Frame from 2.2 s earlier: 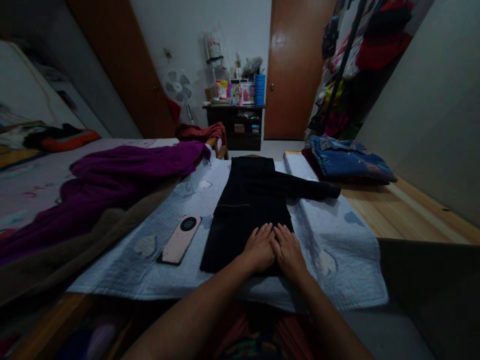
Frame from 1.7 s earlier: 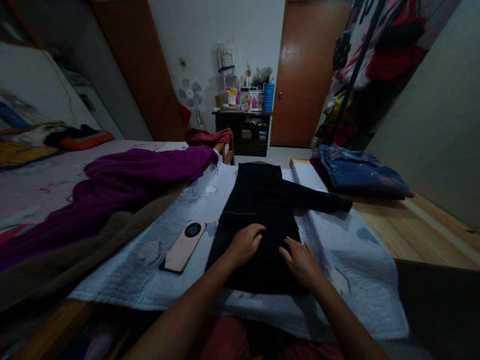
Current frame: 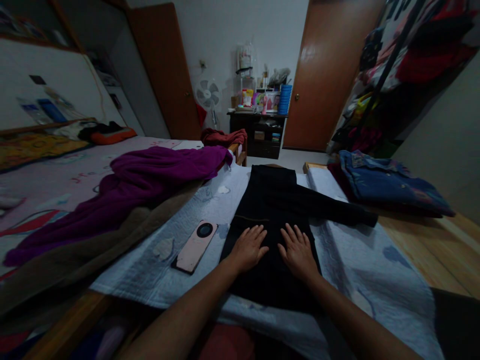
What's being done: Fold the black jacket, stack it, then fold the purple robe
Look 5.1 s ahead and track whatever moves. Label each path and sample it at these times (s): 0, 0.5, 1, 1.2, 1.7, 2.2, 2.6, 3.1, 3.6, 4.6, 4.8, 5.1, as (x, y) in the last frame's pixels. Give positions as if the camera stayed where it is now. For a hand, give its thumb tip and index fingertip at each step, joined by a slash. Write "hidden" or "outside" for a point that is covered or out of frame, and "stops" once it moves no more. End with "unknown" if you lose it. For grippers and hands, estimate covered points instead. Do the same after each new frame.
left hand: (267, 249)/(268, 233) (243, 223)/(241, 212) (238, 216)/(236, 212) (240, 220)/(237, 214) (260, 205)/(260, 198) (262, 210)/(261, 198) (263, 210)/(260, 198) (268, 211)/(278, 199) (286, 201)/(285, 193) (268, 200)/(268, 197) (259, 209)/(261, 203) (251, 208)/(254, 202)
right hand: (280, 245)/(281, 230) (280, 245)/(281, 230) (281, 245)/(281, 231) (281, 245)/(281, 231) (286, 236)/(285, 225) (315, 192)/(314, 191) (325, 201)/(330, 199) (330, 188)/(332, 189) (326, 182)/(328, 185) (272, 218)/(266, 213) (294, 212)/(288, 210) (292, 215)/(290, 202)

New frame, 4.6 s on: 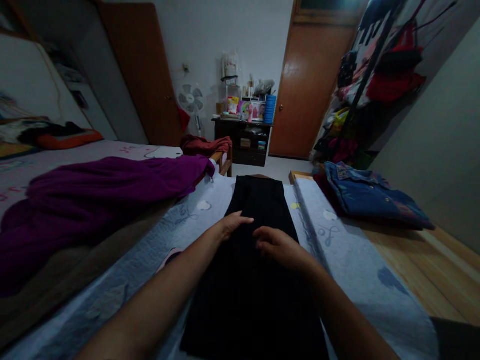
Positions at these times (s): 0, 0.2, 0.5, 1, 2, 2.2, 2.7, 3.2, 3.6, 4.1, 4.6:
black jacket: (259, 241) (258, 242) (258, 242) (257, 243) (255, 235) stops
left hand: (254, 221)/(254, 217) (244, 233)/(246, 224) (235, 232)/(239, 223) (232, 242)/(234, 224) (252, 185)/(246, 186) stops
right hand: (259, 247)/(252, 239) (283, 234)/(277, 231) (281, 236)/(279, 220) (279, 223)/(272, 220) (277, 226)/(269, 223) (275, 227)/(268, 222) (276, 229)/(268, 226) stops

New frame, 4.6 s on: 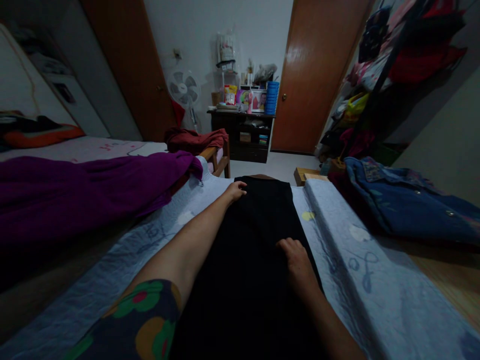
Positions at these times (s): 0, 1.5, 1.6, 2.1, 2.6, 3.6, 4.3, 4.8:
black jacket: (258, 257) (260, 277) (260, 280) (265, 286) (262, 279) (259, 322) (259, 317) (262, 326)
left hand: (247, 194)/(247, 186) (234, 271)/(229, 231) (230, 283)/(232, 246) (220, 355)/(225, 297) outside/(222, 304) outside/(214, 345) unknown
right hand: (281, 258)/(274, 254) (288, 257)/(275, 247) (291, 257)/(276, 247) (284, 248)/(276, 236) (259, 273)/(258, 246) outside/(262, 340) outside outside

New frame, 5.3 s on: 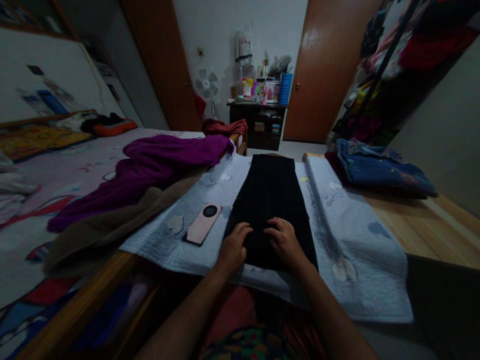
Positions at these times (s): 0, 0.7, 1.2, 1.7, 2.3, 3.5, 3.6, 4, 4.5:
left hand: (240, 247)/(254, 229) (259, 228)/(267, 221) (266, 237)/(269, 221) (265, 239)/(269, 222) (262, 209)/(262, 195) (257, 175)/(259, 172) (258, 170)/(259, 167) (264, 163)/(265, 163) (265, 161)/(264, 161)
right hand: (273, 238)/(263, 233) (296, 219)/(288, 216) (280, 231)/(277, 224) (270, 220)/(269, 209) (265, 193)/(263, 184) (261, 185)/(263, 179) (261, 185)/(263, 179) unknown

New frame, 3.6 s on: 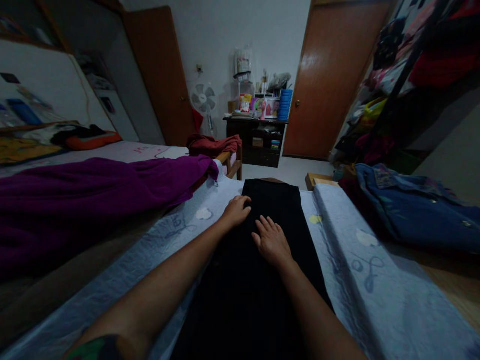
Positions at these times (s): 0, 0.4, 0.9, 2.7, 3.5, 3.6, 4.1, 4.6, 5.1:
left hand: (249, 209)/(252, 203) (259, 194)/(261, 194) (261, 191)/(260, 189) unknown

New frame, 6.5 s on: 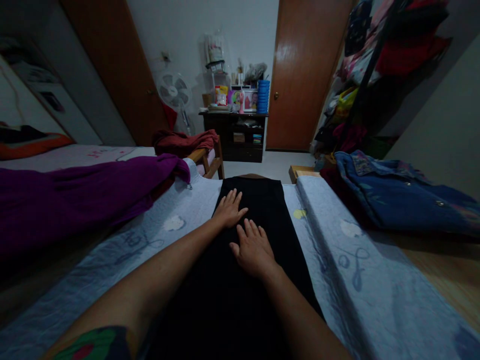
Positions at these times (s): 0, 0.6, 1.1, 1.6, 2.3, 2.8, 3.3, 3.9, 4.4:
left hand: (247, 208)/(241, 193) (244, 197)/(237, 187) (239, 197)/(239, 193) (231, 221)/(237, 215) (235, 228)/(236, 215) (235, 228)/(235, 214) (237, 224)/(231, 210) (234, 202)/(227, 194) (229, 205)/(230, 194)

